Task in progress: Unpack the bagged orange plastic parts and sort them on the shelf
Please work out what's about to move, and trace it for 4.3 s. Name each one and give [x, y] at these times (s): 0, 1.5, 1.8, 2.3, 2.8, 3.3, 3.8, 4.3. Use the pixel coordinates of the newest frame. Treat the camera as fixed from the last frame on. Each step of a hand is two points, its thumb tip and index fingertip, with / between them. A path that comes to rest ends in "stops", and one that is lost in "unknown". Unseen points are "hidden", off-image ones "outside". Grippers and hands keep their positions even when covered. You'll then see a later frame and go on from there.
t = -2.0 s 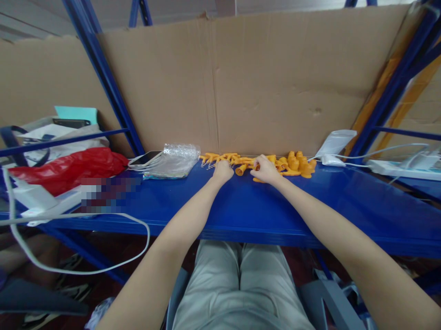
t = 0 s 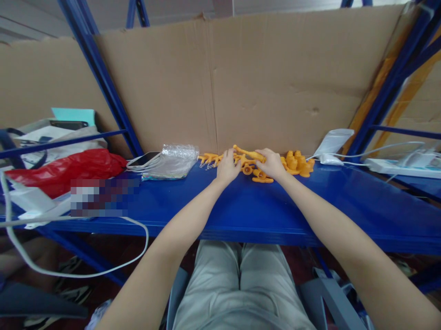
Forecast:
left hand: [238, 162]/[238, 154] [231, 158]/[235, 153] stops
right hand: [255, 159]/[252, 151] [254, 158]/[249, 148] [253, 158]/[249, 149] [255, 158]/[252, 150] [259, 157]/[252, 151] [250, 163]/[248, 158] stops

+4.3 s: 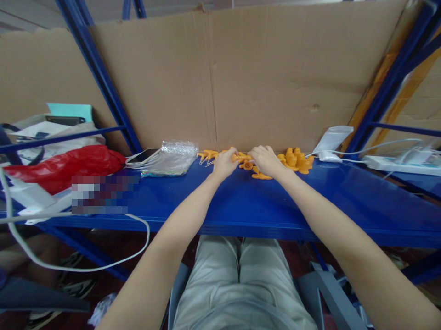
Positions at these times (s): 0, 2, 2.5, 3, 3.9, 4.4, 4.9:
orange T-handle with metal screw: hidden hidden hidden hidden hidden [243, 159] [250, 150]
left hand: [235, 160]/[238, 157] [237, 164]/[239, 161] [238, 165]/[239, 162] [238, 165]/[240, 161] [237, 162]/[240, 156] [237, 163]/[246, 152] [246, 157]/[250, 153]

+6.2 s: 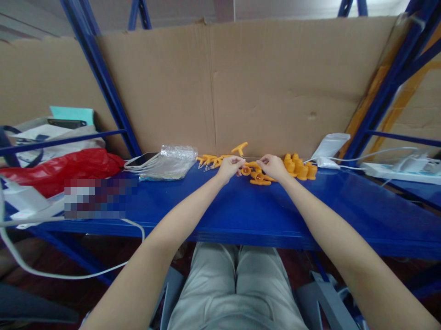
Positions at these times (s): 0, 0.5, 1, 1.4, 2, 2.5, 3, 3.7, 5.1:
orange T-handle with metal screw: [240, 149] [226, 156] stops
orange plastic corkscrew body: [247, 171] [247, 171] [245, 174] [245, 170] [245, 170] [245, 170] [247, 169] [257, 153] [247, 158]
left hand: [246, 159]/[244, 163] [228, 165]/[230, 165] [232, 165]/[233, 165] [230, 171]/[233, 167] [240, 177]/[243, 165] [244, 172]/[244, 169] [245, 170]/[246, 165] [238, 164]/[241, 156] [231, 159]/[237, 152]
right hand: [256, 161]/[257, 165] [245, 170]/[244, 170] [243, 178]/[240, 171] [245, 167]/[245, 167] [254, 173]/[251, 165] [255, 165]/[251, 163] [246, 168]/[245, 165] [263, 144]/[262, 146] [256, 155]/[257, 159]

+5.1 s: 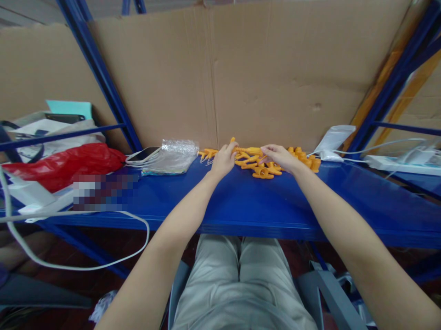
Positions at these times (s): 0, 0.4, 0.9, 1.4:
left hand: [233, 153]/[239, 145] [232, 153]/[238, 144] [235, 161]/[236, 156] [233, 157]/[236, 151]
right hand: [259, 148]/[260, 152] [256, 150]/[259, 146] [258, 158]/[255, 150] [256, 153]/[254, 149]

